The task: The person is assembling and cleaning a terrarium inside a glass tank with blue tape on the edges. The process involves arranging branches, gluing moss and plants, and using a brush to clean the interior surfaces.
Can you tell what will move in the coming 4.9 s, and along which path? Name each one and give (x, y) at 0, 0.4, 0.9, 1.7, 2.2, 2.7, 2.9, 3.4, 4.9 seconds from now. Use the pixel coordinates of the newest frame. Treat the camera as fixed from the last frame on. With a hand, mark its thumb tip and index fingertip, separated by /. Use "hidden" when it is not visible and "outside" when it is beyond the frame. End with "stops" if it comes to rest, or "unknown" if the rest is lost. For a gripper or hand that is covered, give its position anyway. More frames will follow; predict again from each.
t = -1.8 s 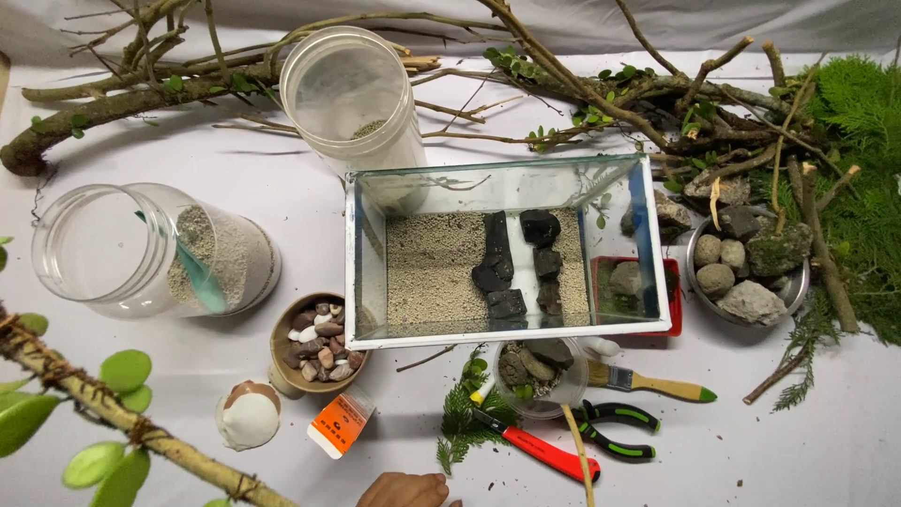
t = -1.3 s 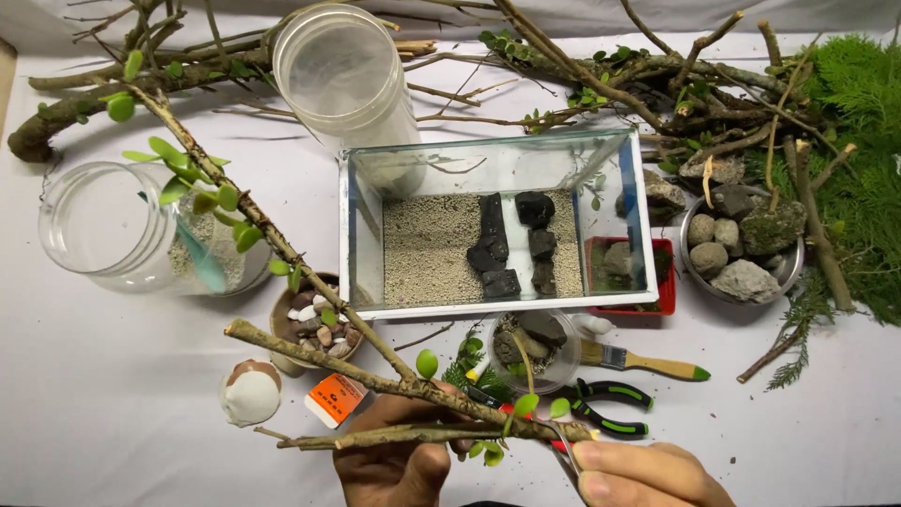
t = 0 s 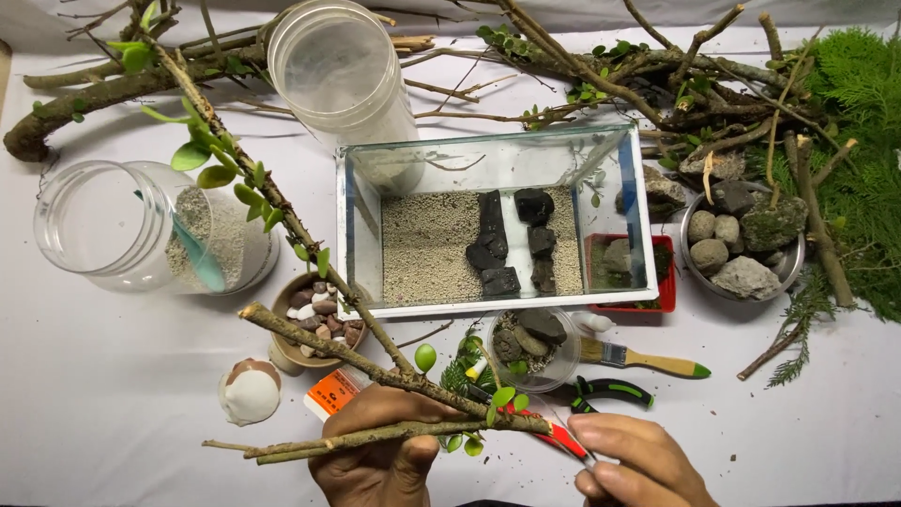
forked branch with round green leaves: (369, 321) (413, 311) (477, 307) (563, 178) (563, 170) (560, 184) (560, 188) (553, 204) (545, 192)
metal tweezers: (581, 451) (544, 448) (513, 457) stops
left hand: (428, 433)/(437, 409) (422, 437)/(433, 412) (441, 455)/(454, 432) (503, 239)/(512, 242) (503, 213)/(514, 177) (491, 189)/(481, 138) (481, 180)/(466, 117) (461, 176)/(464, 142) (460, 175)/(477, 160)
right hand: (580, 483)/(599, 457) (551, 437)/(558, 397) (549, 435)/(558, 385) (714, 81)/outside (646, 71)/outside (618, 122)/(637, 90) (604, 147)/(626, 115) (587, 174)/(605, 138) (607, 123)/(661, 45)

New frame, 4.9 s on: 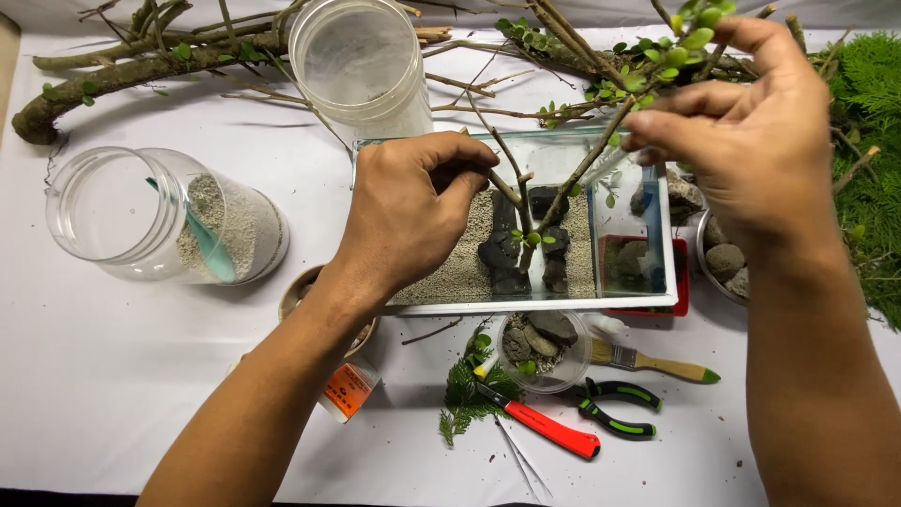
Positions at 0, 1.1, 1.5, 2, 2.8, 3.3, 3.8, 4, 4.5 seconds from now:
left hand: (480, 170)/(499, 155) (466, 169)/(493, 159) (474, 165)/(491, 161) (470, 173)/(491, 155) (469, 171)/(471, 180) (470, 170)/(472, 177) (472, 173)/(472, 182) (471, 173)/(468, 188) (471, 179)/(460, 195)
right hand: (633, 121)/(693, 43) (696, 46)/outside (703, 72)/(730, 38) (697, 80)/(736, 41) (674, 63)/(709, 14) (677, 66)/(711, 12) (674, 65)/(709, 2) (674, 63)/(712, 1) (667, 60)/outside

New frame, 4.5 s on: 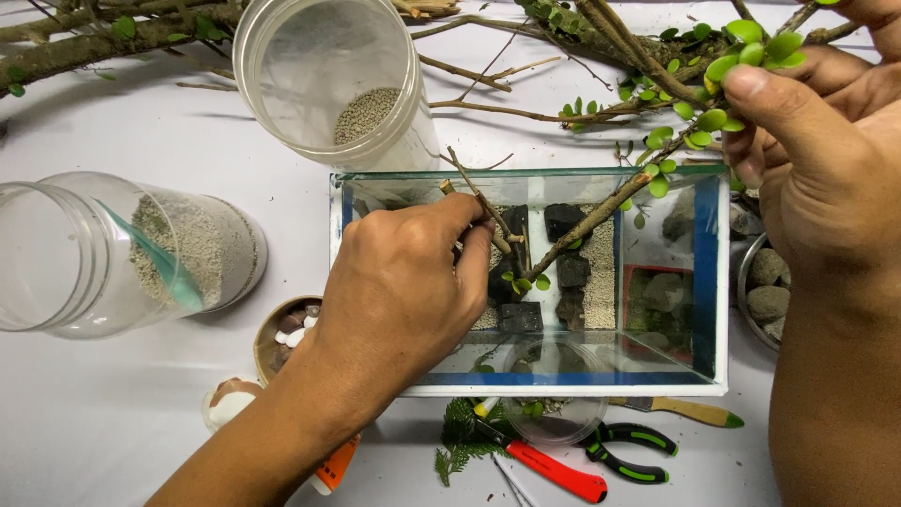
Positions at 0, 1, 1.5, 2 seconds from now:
left hand: (478, 225)/(464, 243) (480, 226)/(459, 254) (485, 225)/(471, 243) (486, 227)/(482, 230)
right hand: (744, 73)/outside (738, 78)/outside (800, 58)/(792, 60) (862, 424)/(841, 461)

